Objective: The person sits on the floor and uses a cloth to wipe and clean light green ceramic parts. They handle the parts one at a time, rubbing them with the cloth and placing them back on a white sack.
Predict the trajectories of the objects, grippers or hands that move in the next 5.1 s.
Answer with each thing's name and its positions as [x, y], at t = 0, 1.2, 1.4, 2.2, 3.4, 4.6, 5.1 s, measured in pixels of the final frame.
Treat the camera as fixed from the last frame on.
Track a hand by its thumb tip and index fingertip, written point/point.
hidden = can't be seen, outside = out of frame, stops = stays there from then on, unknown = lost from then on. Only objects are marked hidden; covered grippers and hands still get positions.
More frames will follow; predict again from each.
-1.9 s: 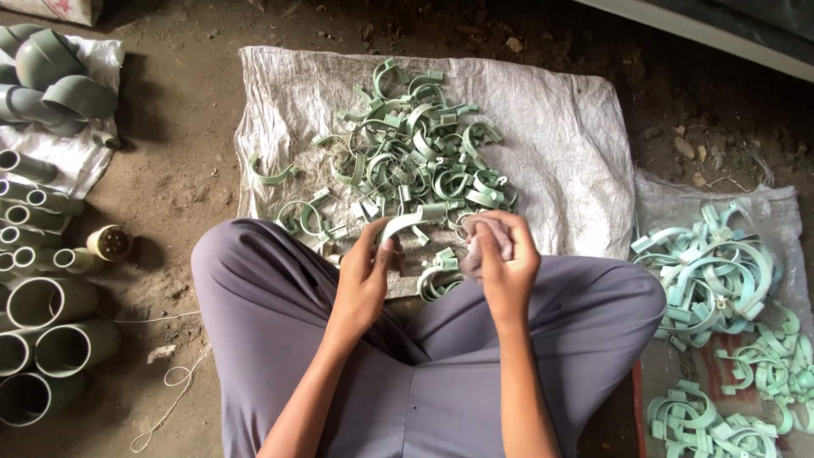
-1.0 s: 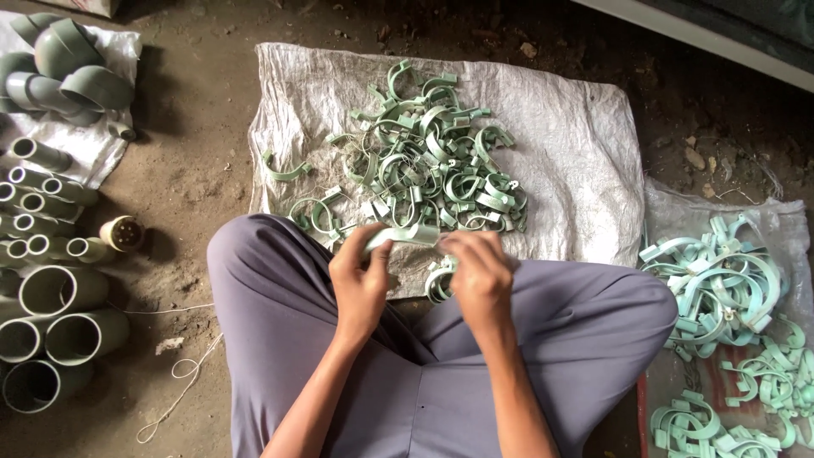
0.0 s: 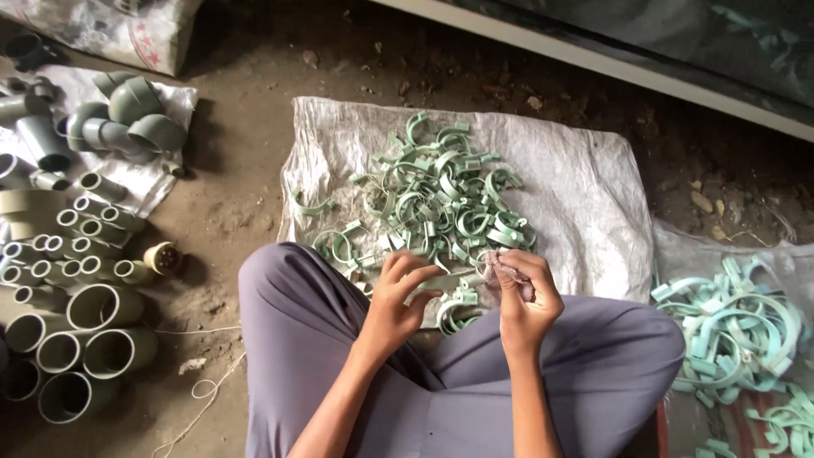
light green curved clamp: [448, 281] [458, 288] [457, 291] [419, 252] [469, 276] [450, 274] [446, 274]
pinkish-grey wiping cloth: [505, 275] [516, 281] [523, 284] [482, 283] [520, 286] [467, 281] [459, 289]
left hand: [444, 288]/[444, 272] [441, 290]/[443, 282] [450, 297]/[448, 279] [414, 262]/[417, 250] [456, 286]/[457, 262] [439, 281]/[439, 275] [439, 281]/[438, 276]
right hand: [500, 261]/[498, 265] [519, 272]/[499, 278] [519, 268]/[519, 263] [475, 273]/[463, 275] [503, 266]/[511, 252] [469, 271]/[466, 262] [456, 272]/[453, 273]

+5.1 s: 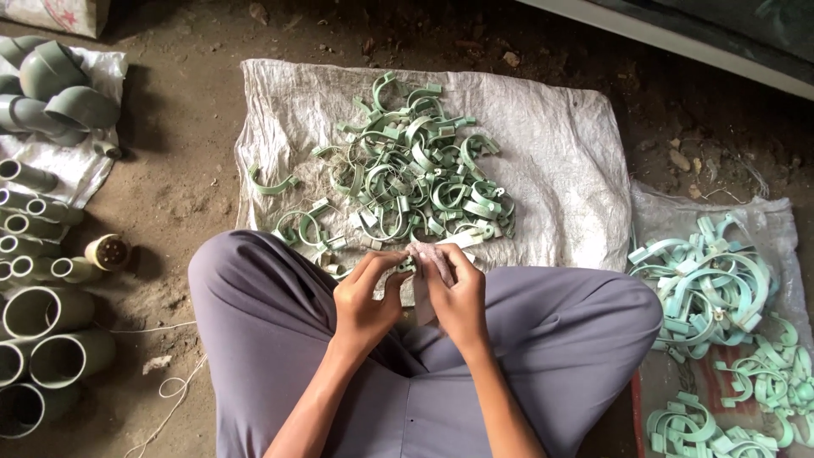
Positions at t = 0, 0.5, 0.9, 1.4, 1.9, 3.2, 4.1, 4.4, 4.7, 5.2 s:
pinkish-grey wiping cloth: [430, 274] [424, 275] [423, 279] [428, 281] [435, 265] [463, 258] [429, 259] [438, 261] [419, 287] [423, 277]
left hand: [407, 266]/[406, 261] [407, 266]/[408, 263] [403, 265]/[403, 267] [404, 267]/[408, 272] [411, 267]/[407, 262] [376, 251]/[373, 243] [389, 258]/[392, 254] [401, 263]/[396, 241] [406, 263]/[406, 244] [401, 268]/[403, 252]
right hand: [426, 256]/[423, 257] [426, 257]/[416, 251] [422, 264]/[410, 249] [425, 262]/[413, 250] [434, 255]/[421, 245] [466, 255]/[463, 241] [420, 256]/[424, 236] [433, 253]/[428, 234] [423, 265]/[419, 268] [415, 262]/[416, 253]

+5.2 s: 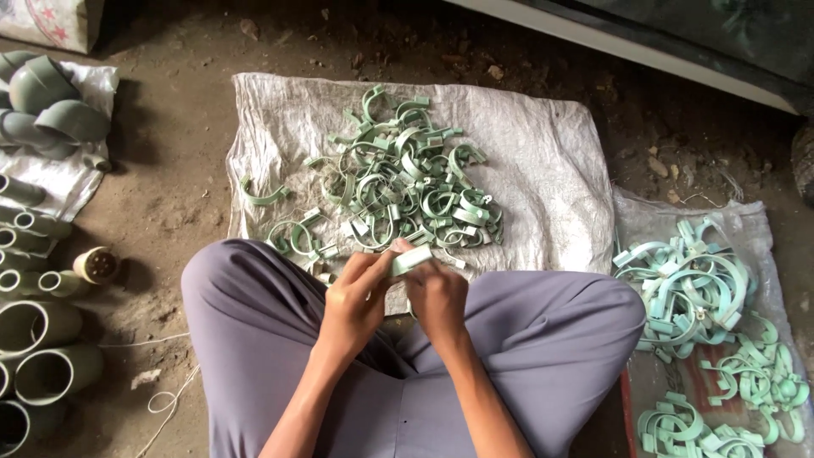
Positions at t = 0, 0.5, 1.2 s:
light green curved clamp: [410, 260] [400, 256] [392, 248]
pinkish-grey wiping cloth: [415, 280] [435, 250] [461, 258]
left hand: [393, 271]/[395, 255] [390, 272]/[389, 252] [379, 267]/[377, 244]
right hand: [407, 265]/[408, 257] [423, 250]/[424, 233] [459, 237]/[448, 226]

